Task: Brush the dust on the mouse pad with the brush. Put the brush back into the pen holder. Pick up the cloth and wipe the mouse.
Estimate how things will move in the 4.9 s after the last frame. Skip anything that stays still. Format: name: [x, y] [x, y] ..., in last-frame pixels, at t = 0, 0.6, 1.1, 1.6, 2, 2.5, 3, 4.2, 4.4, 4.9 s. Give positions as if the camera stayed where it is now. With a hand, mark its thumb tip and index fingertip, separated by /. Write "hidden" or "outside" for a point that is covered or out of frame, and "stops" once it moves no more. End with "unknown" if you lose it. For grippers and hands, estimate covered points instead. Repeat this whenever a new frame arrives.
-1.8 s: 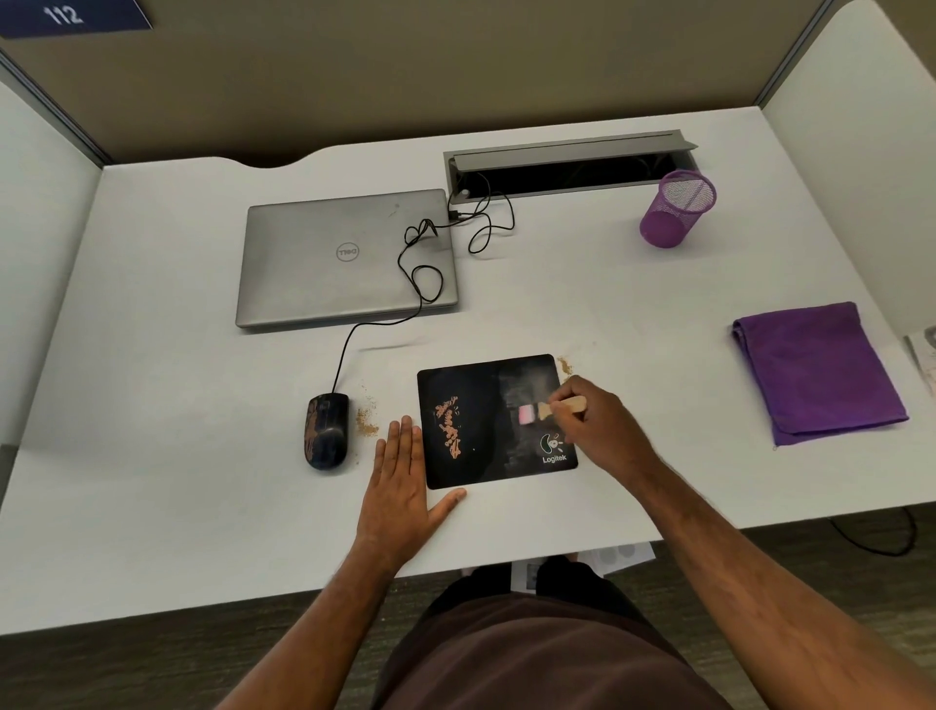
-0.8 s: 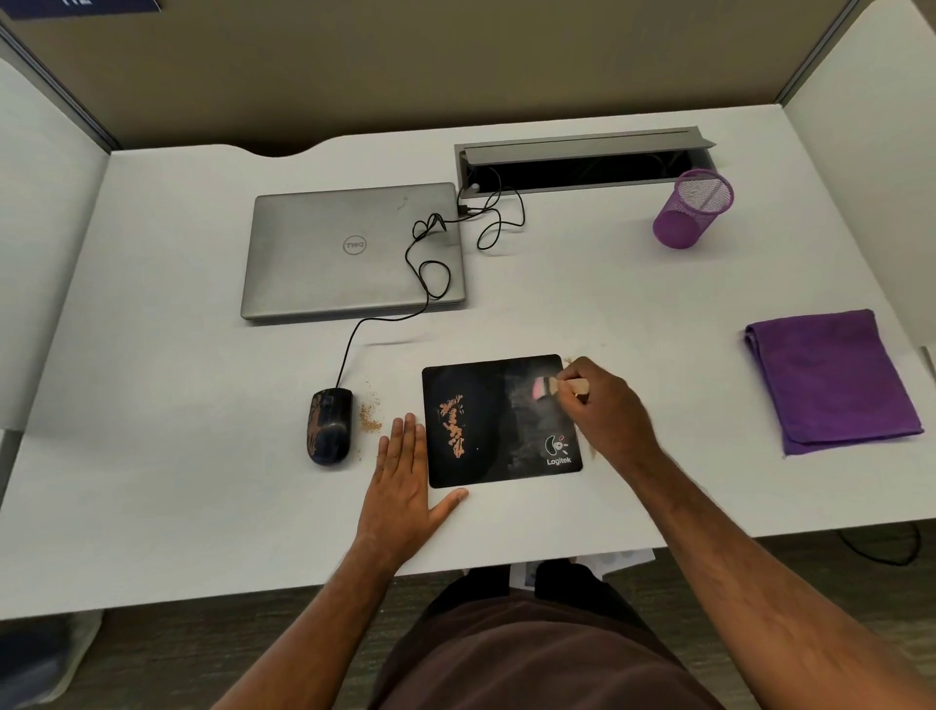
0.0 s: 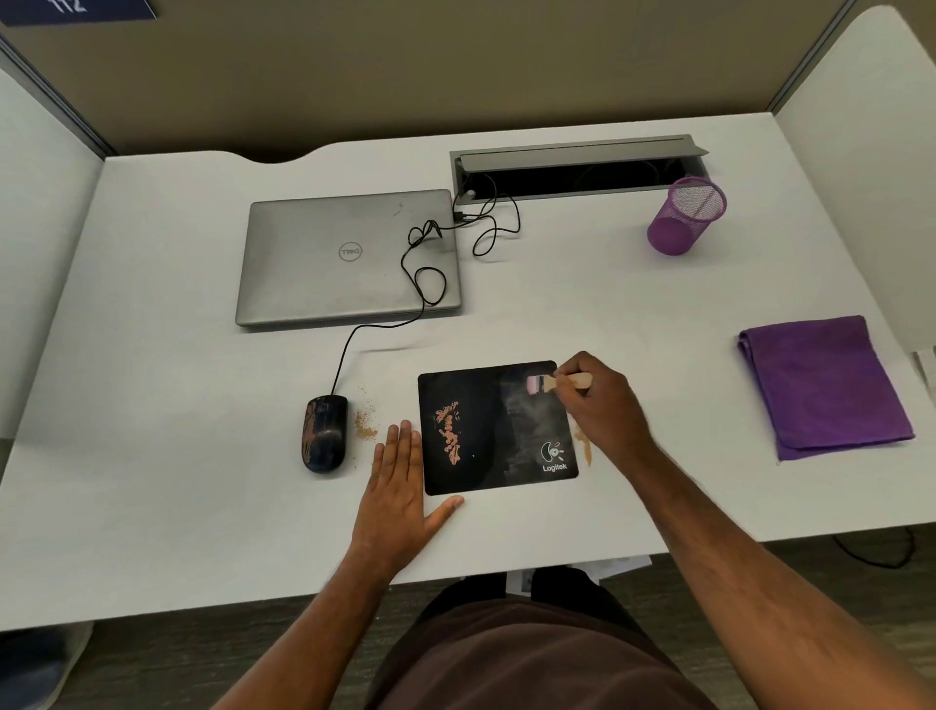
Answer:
small wooden brush with pink bristles: [559, 382] [581, 365] [592, 353] [625, 343] [657, 323] [697, 277] [753, 176] [716, 206] stops
left hand: [456, 491]/[412, 431] [457, 491]/[413, 431] [459, 492]/[414, 431] [494, 453]/[446, 396] [549, 405]/[502, 347] [620, 337]/[575, 285] [641, 313]/[601, 266] [641, 314]/[601, 266] [652, 313]/[613, 264] [704, 337]/[678, 298]
right hand: [561, 382]/[564, 385] [582, 361]/[587, 365] [597, 350]/[598, 354] [632, 340]/[630, 339] [665, 321]/[665, 319] [706, 273]/[709, 267] [764, 163]/[761, 171] [748, 206]/[762, 186] [777, 240]/[785, 222] [840, 359]/[865, 342]

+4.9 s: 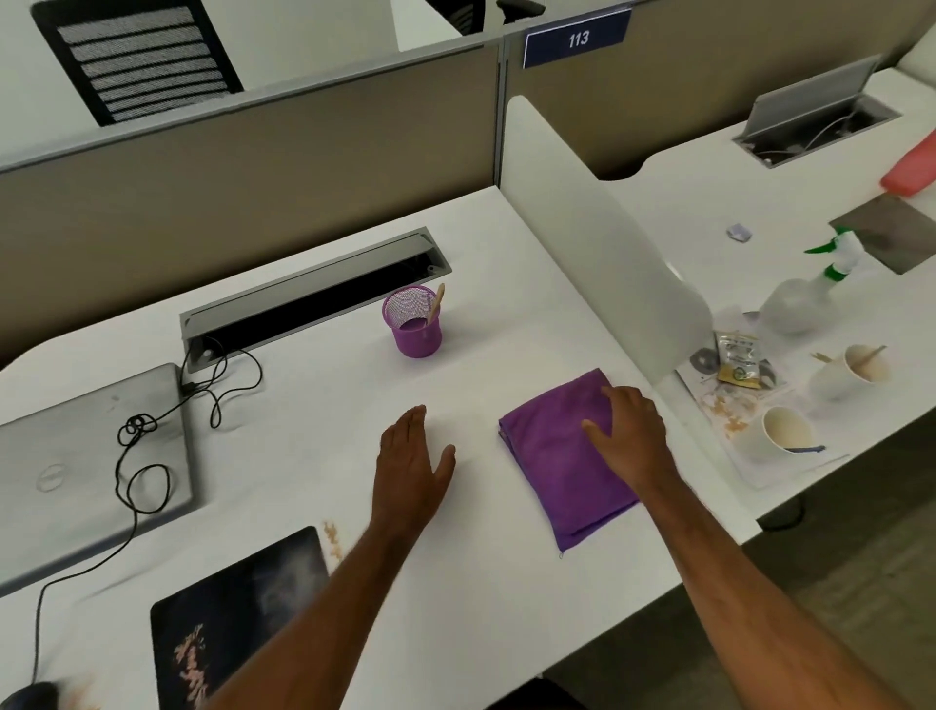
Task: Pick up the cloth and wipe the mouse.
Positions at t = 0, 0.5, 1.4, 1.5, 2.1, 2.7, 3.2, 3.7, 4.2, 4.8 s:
purple cloth: [570, 457] [583, 457] [565, 451] [540, 468] [443, 510] [398, 534] [279, 574] [115, 665] outside outside
black wired mouse: [29, 698] [29, 698] [29, 698] [29, 698] [29, 698] [29, 698] [29, 698] outside outside outside
left hand: [453, 449]/[422, 414] [533, 451]/[510, 450] [489, 423]/[516, 431] [478, 428]/[513, 435] [395, 472]/[403, 465] [338, 491]/[392, 466] [182, 592]/[159, 569] outside outside outside
right hand: [587, 425]/[608, 398] [605, 437]/[638, 416] [560, 426]/[561, 403] [555, 432]/[547, 408] [482, 469]/[477, 423] [381, 510]/[383, 464] [300, 512]/[299, 495] [163, 584]/[177, 561] [100, 629]/[113, 608] outside

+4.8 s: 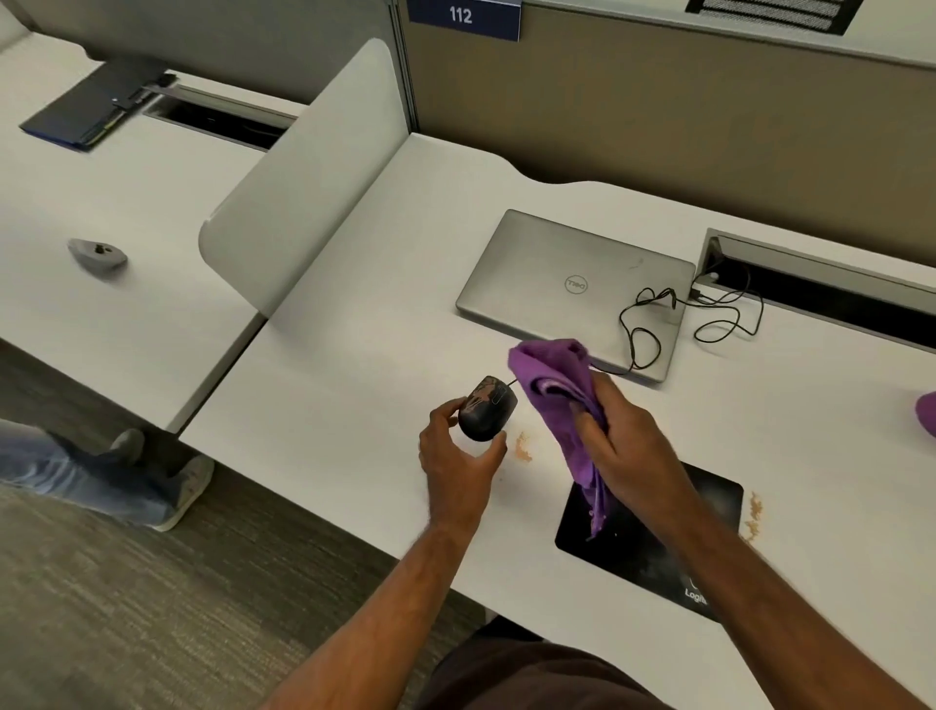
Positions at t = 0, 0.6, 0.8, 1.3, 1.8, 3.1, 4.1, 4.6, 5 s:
purple cloth: [563, 403] [469, 411] [468, 408] [469, 383] [504, 358] [554, 357] [472, 350] [463, 362] [453, 411]
black wired mouse: [487, 408] [485, 373] [488, 368] [484, 407] [483, 398] [483, 389] [478, 400] [476, 407] [474, 374]
left hand: [505, 438]/[465, 402] [504, 416]/[463, 387] [487, 413]/[467, 388] [499, 414]/[458, 384] [499, 424]/[456, 384] [499, 420]/[456, 386] [508, 409]/[464, 373] [504, 410]/[464, 372] [492, 411]/[448, 391]
right hand: [569, 405]/[561, 384] [506, 432]/[477, 381] [502, 423]/[474, 378] [498, 401]/[482, 364] [534, 361]/[523, 345] [554, 354]/[566, 313] [493, 377]/[495, 340] [492, 380]/[492, 351] [491, 407]/[481, 374]

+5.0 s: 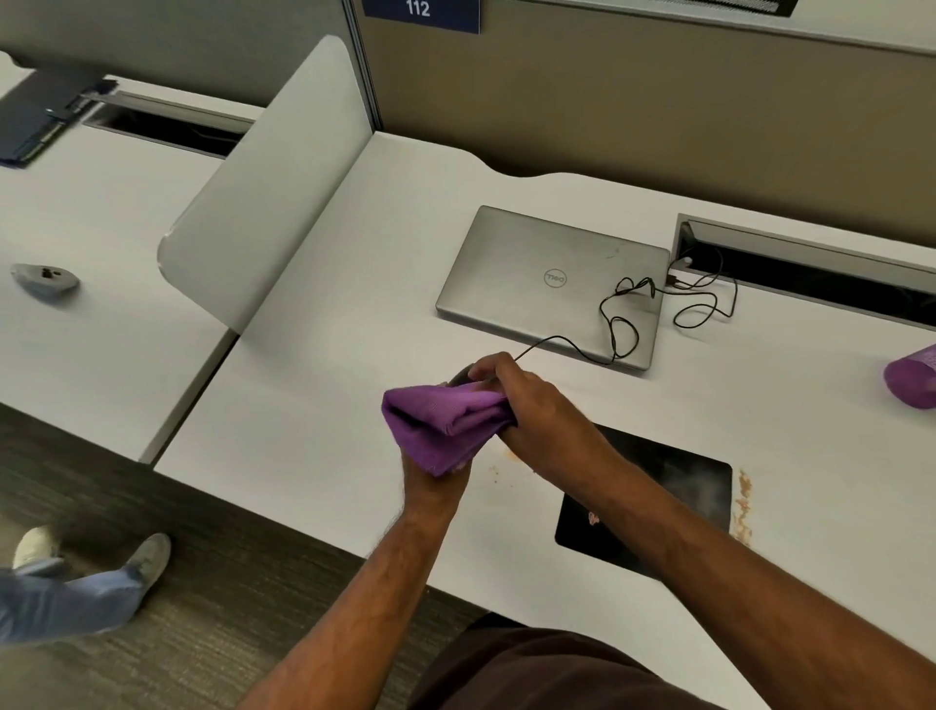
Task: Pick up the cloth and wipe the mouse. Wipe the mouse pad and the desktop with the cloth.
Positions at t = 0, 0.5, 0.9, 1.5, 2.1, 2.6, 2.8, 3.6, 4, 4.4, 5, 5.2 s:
purple cloth: [446, 420] [449, 403] [484, 326] [501, 323] [496, 338] [464, 408] [523, 373] [607, 438] [640, 449] [680, 460] [702, 488] [700, 489]
black wired mouse: [462, 378] [470, 387] [477, 395] [477, 394] [468, 391] [469, 363] [459, 393] [463, 417] stops
left hand: [485, 416]/[437, 398] [494, 418]/[450, 382] [497, 424]/[453, 391] [499, 425]/[451, 390] [493, 415]/[447, 385] [460, 416]/[432, 386] [487, 417]/[445, 390] [484, 445]/[444, 417] [481, 448]/[435, 422] [481, 453]/[436, 430] [523, 493]/[471, 445] [556, 522]/[520, 468]
right hand: [484, 412]/[472, 379] [477, 408]/[475, 372] [504, 354]/[506, 321] [512, 352]/[524, 320] [506, 370]/[520, 333] [488, 419]/[493, 374] [527, 404]/[534, 351] [600, 429]/[617, 392] [638, 433]/[654, 403] [677, 445]/[693, 411] [695, 471]/[706, 438] [692, 475]/[696, 450]

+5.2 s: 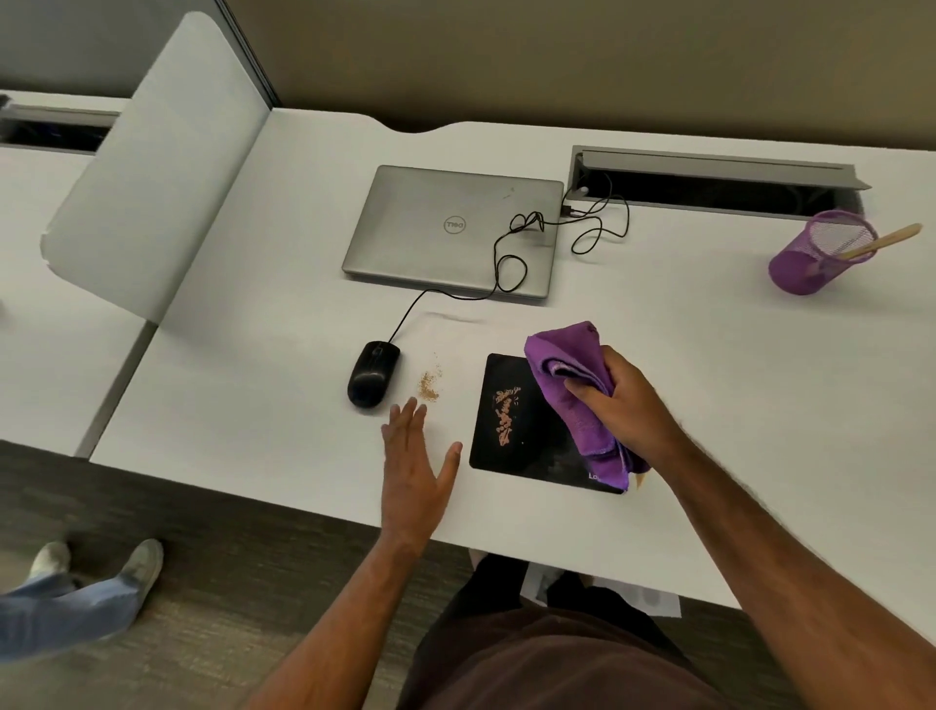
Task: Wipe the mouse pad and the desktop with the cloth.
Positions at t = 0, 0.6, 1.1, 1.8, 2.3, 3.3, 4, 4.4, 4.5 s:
purple cloth: [576, 392] [519, 406] [535, 438] [516, 405] [539, 342] [508, 407] [487, 387] [503, 338] [489, 386]
left hand: [460, 447]/[423, 404] [486, 467]/[462, 431] [483, 469]/[468, 439] [482, 469]/[472, 447] stops
right hand: [565, 380]/[573, 358] [543, 422]/[517, 375] [521, 473]/[504, 437] [522, 418]/[495, 400] [547, 350]/[542, 327] [533, 438]/[509, 401] [517, 397]/[491, 382] [528, 373]/[508, 345] [511, 410]/[495, 383]

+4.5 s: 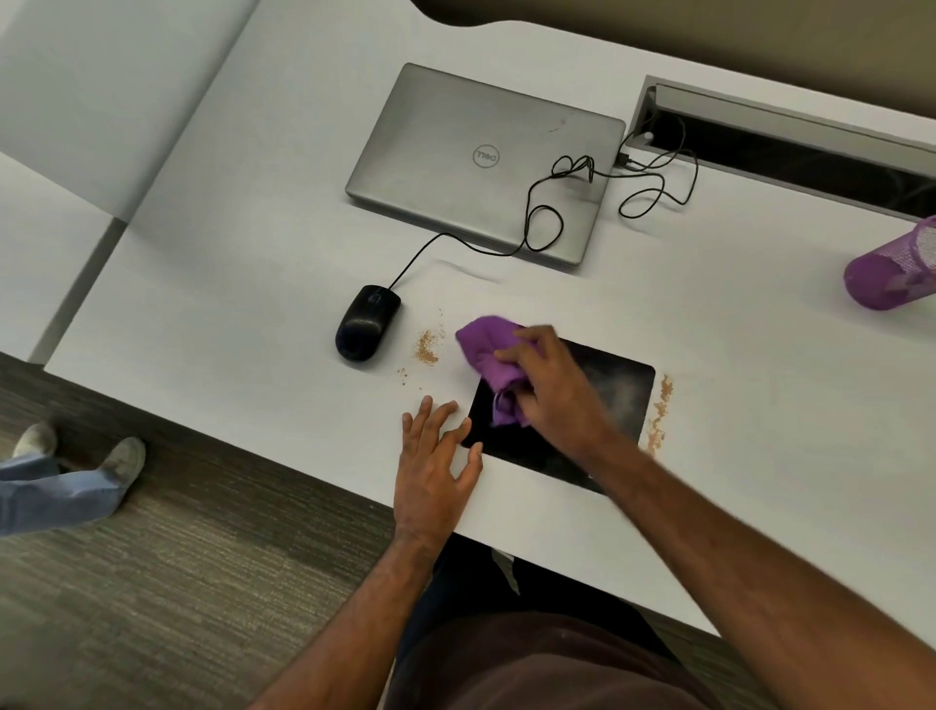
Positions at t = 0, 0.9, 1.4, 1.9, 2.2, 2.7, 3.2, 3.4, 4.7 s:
purple cloth: [496, 359] [510, 296] [476, 373] [499, 343] [476, 394] [477, 413] [487, 397] [504, 366] [472, 386]
right hand: [516, 390]/[503, 357] [524, 341]/[517, 308] [491, 394]/[486, 379] [513, 379]/[508, 350] [496, 413]/[487, 391] [499, 421]/[491, 401] [507, 413]/[496, 393] [519, 389]/[513, 364] [501, 393]/[489, 372]

